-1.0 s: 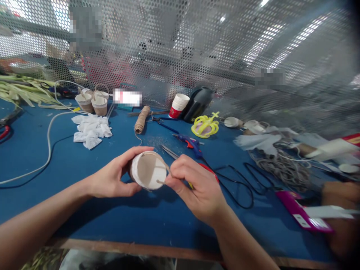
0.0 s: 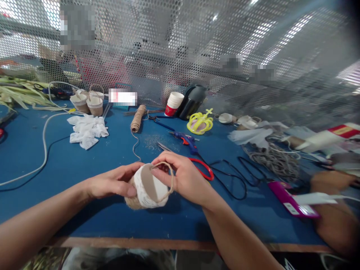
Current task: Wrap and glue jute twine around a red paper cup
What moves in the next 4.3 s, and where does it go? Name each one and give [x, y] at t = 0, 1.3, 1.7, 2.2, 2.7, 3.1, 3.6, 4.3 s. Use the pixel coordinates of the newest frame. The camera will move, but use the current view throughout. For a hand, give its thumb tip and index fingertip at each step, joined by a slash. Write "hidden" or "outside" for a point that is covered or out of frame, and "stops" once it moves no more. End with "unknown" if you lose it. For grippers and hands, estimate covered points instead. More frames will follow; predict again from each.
twine-wrapped cup basket with white trim: [147, 187] [142, 165] [140, 160] [137, 157] [139, 163] [140, 164] [129, 148] [116, 118]
left hand: [135, 195]/[156, 171] [136, 178]/[145, 151] [132, 169]/[141, 148] [133, 174]/[137, 141] [132, 177]/[141, 145] [135, 178]/[143, 147] [131, 151]/[131, 139] [122, 124]/[111, 108]
right hand: [153, 169]/[152, 169] [172, 153]/[165, 155] [166, 154]/[161, 154] [168, 156]/[166, 162] [156, 177]/[152, 172] [155, 180]/[151, 176] [159, 150]/[162, 157] [154, 158]/[153, 159]

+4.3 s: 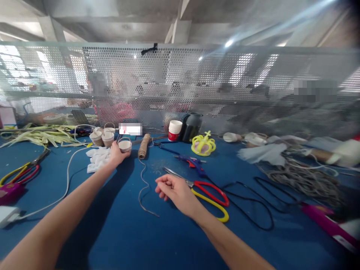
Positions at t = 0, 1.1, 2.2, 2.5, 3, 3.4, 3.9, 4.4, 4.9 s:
red and white paper cup: [175, 125] [175, 125] [175, 125] [175, 125] [175, 125] [175, 126] [175, 126] [160, 149] [130, 167]
left hand: [130, 153]/[120, 140] [148, 186]/[152, 188] [145, 179]/[143, 185] [147, 184]/[141, 194] [149, 195]/[146, 201] [135, 170]/[134, 173] [139, 177]/[140, 175] [140, 170]/[142, 166] [131, 162]/[133, 162]
right hand: [159, 183]/[158, 184] [155, 191]/[150, 188] [153, 191]/[149, 192] [152, 184]/[159, 202] [169, 136]/[169, 140] unknown

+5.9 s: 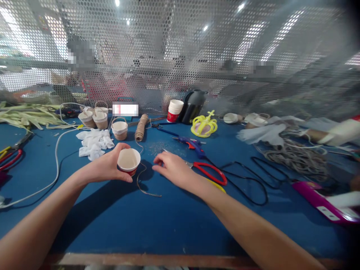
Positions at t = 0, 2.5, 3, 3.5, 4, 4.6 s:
twine-wrapped cup basket with white trim: [120, 130] [115, 122] [115, 123] [161, 119] [180, 123] [180, 123]
left hand: [132, 177]/[131, 150] [114, 111]/[112, 111] [115, 116]/[113, 113] [160, 111]/[159, 110] [183, 115]/[181, 113] [172, 215]/[175, 218]

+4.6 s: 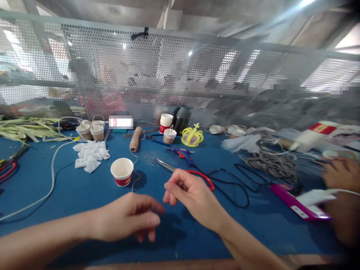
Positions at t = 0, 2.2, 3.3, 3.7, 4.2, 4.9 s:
red and white paper cup: [122, 172] [123, 171] [134, 181] [133, 181] [132, 181] [131, 178]
blue hot glue gun: hidden hidden [179, 154] [179, 154] [181, 153] [163, 169]
left hand: [162, 215]/[166, 221] [122, 179]/[122, 169] [135, 187]/[138, 185] [135, 186]/[136, 180] [135, 185]/[135, 181] [134, 178]/[133, 177]
right hand: [162, 183]/[171, 191] [170, 134]/[171, 137] [172, 167]/[173, 164] [188, 183]/[184, 174] [181, 157]/[183, 155] [166, 183]/[167, 184]

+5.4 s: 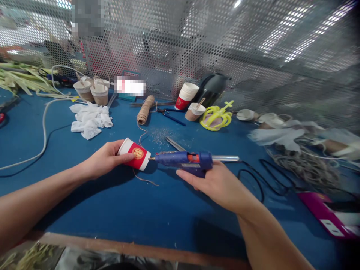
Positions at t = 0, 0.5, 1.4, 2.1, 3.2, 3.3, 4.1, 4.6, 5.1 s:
right hand: [177, 171]/[175, 170] [177, 170]/[176, 170] [176, 171]/[188, 181] [174, 170]/[186, 179] [175, 170]/[187, 179] [175, 171]/[187, 180] [175, 170]/[189, 182] [174, 167]/[186, 177] [175, 167]/[187, 179]

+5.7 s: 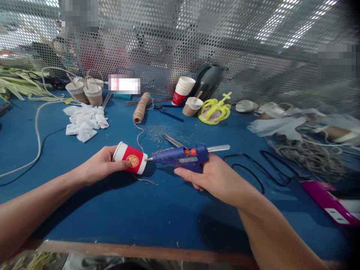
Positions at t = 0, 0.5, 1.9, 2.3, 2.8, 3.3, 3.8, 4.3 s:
blue hot glue gun: [182, 157] [186, 156] [192, 152] [191, 156] [195, 148] [193, 150] [192, 154] [194, 147]
left hand: [134, 164]/[135, 159] [134, 164]/[137, 161] [134, 156]/[134, 151] [133, 153]/[133, 149] [132, 162]/[134, 155] [132, 156]/[131, 150] [131, 154]/[130, 149] [131, 162]/[133, 152]
right hand: [174, 168]/[194, 183] [176, 168]/[196, 181] [178, 164]/[186, 173] [177, 169]/[181, 172] [180, 159]/[190, 174] [178, 161]/[184, 170] [178, 166]/[184, 172] [181, 159]/[187, 172]

